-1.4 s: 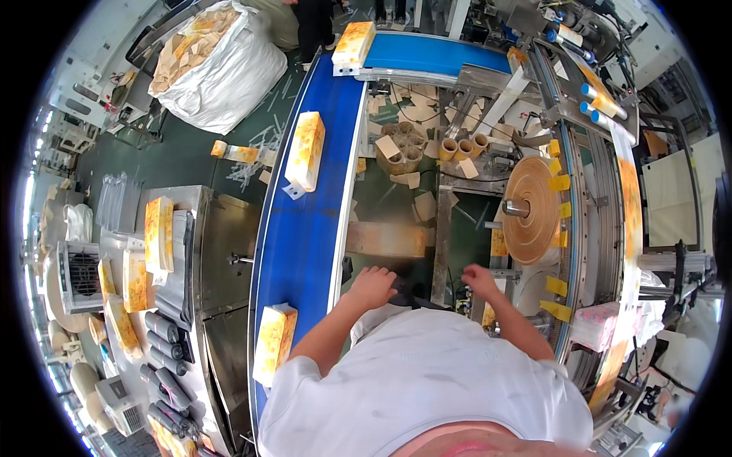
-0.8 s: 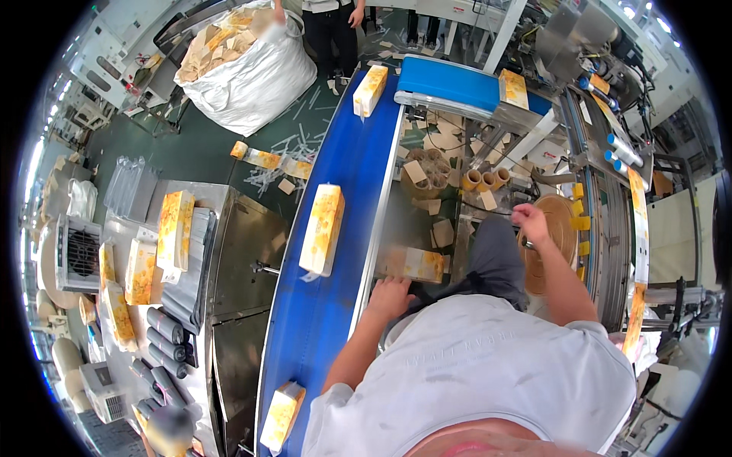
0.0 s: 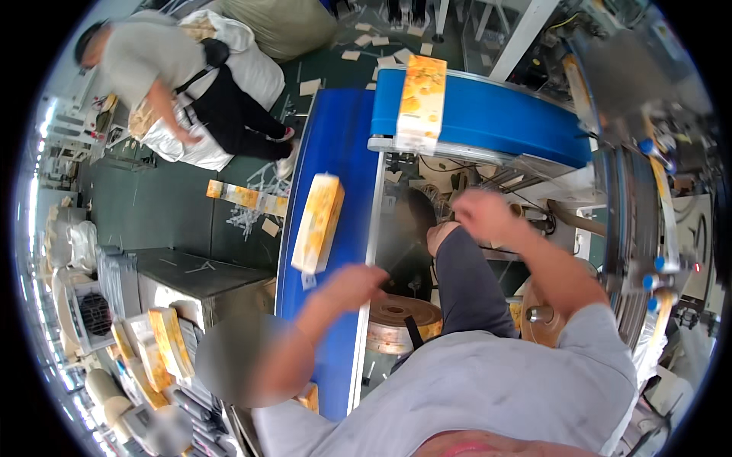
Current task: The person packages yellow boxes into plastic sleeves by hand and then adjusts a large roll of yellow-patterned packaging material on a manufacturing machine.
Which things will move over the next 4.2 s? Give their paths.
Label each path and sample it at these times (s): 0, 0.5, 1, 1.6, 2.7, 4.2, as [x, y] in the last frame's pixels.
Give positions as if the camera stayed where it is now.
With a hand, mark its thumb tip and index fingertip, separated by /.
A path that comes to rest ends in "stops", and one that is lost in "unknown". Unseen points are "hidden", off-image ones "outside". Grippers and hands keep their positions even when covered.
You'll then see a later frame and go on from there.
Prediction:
left hand: [379, 290]/[379, 273] [243, 181]/[238, 180] [333, 369]/[328, 379] [220, 215]/[221, 213] [203, 288]/[208, 282] [106, 192]/[105, 192]
right hand: [464, 212]/[461, 206] [558, 3]/outside [529, 8]/[524, 4] [545, 72]/[542, 66] [318, 34]/[336, 29] [112, 168]/[114, 168]

